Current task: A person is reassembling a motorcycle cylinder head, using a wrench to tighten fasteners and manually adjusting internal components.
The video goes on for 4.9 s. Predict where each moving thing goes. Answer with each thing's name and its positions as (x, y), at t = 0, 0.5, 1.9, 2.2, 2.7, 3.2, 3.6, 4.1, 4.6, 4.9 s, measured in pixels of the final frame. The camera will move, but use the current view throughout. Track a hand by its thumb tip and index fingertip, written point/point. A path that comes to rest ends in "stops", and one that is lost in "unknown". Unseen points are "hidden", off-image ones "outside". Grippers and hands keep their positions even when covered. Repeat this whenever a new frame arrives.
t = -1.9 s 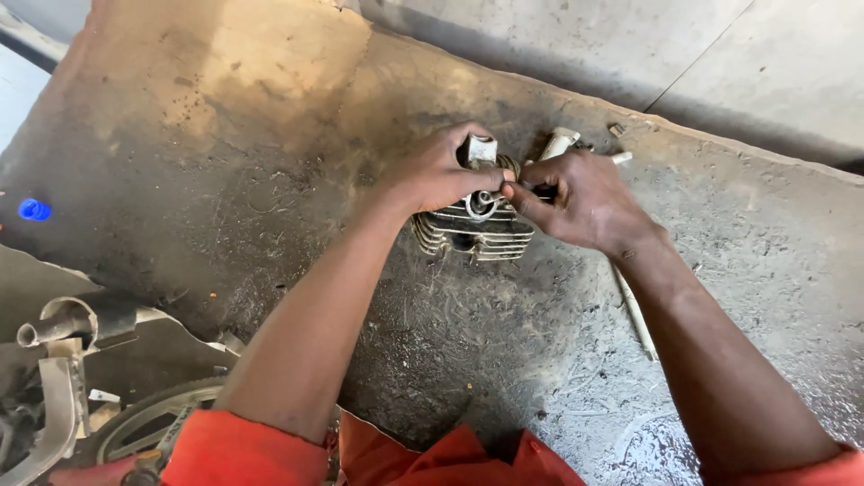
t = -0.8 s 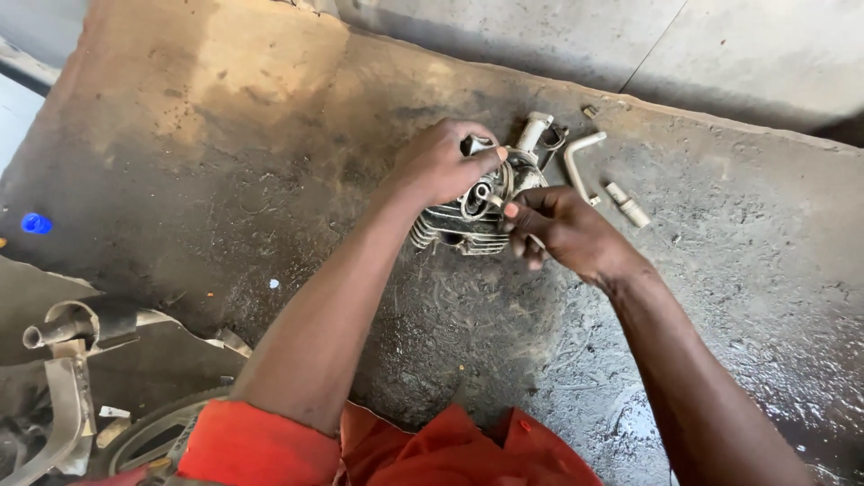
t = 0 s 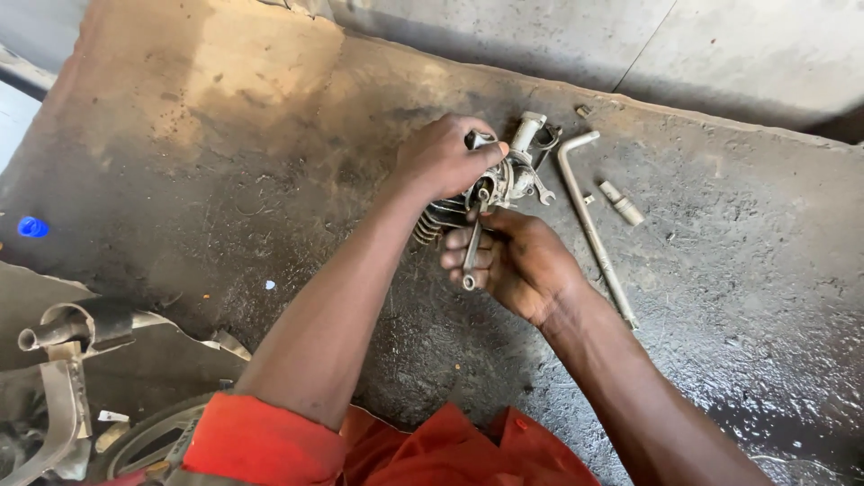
finned metal motorcycle cylinder head: (462, 194) (465, 198) (472, 197) (469, 197) (469, 197) (455, 197) (439, 193) (458, 180) (461, 174) (467, 169)
small ring wrench: (475, 240) (505, 220) (516, 204) (511, 199) (513, 195) (519, 185) (497, 194) (516, 186) (508, 187) (509, 207)
left hand: (501, 153)/(499, 149) (496, 149)/(493, 144) (508, 150)/(500, 148) (504, 144)/(495, 143) (505, 148)/(497, 145) (486, 157)/(487, 149) (454, 146)/(459, 137) (474, 150)/(473, 124) (478, 154)/(469, 133) (488, 136)/(442, 124)
right hand: (483, 214)/(469, 218) (487, 195)/(497, 231) (495, 196)/(492, 209) (492, 198)/(487, 211) (490, 202)/(489, 195) (481, 202)/(505, 153) (459, 211)/(479, 186) (489, 188)/(502, 172) (491, 186)/(489, 174) (488, 202)/(480, 170)

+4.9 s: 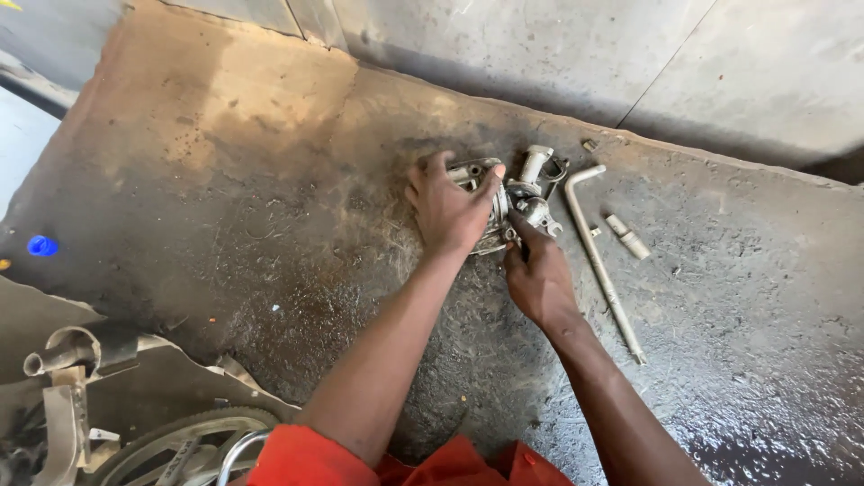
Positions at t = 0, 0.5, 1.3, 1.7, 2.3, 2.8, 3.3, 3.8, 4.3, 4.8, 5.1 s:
finned metal motorcycle cylinder head: (479, 205) (451, 207) (449, 226) (445, 229) stops
small ring wrench: (521, 246) (521, 230) (506, 236) (497, 240) (492, 237) (489, 240) (489, 242) stops
left hand: (500, 174)/(454, 159) (434, 160)/(420, 159) (430, 150)/(421, 161) (441, 166)/(438, 165) stops
right hand: (501, 240)/(493, 208) (502, 230)/(501, 214) (474, 240)/(479, 263) (444, 239)/(449, 222) (438, 224)/(447, 217) (456, 240)/(455, 231) (457, 242)/(454, 229) (448, 234)/(458, 224) (450, 238)/(451, 223) (441, 222)/(451, 225) (437, 230)/(448, 215)

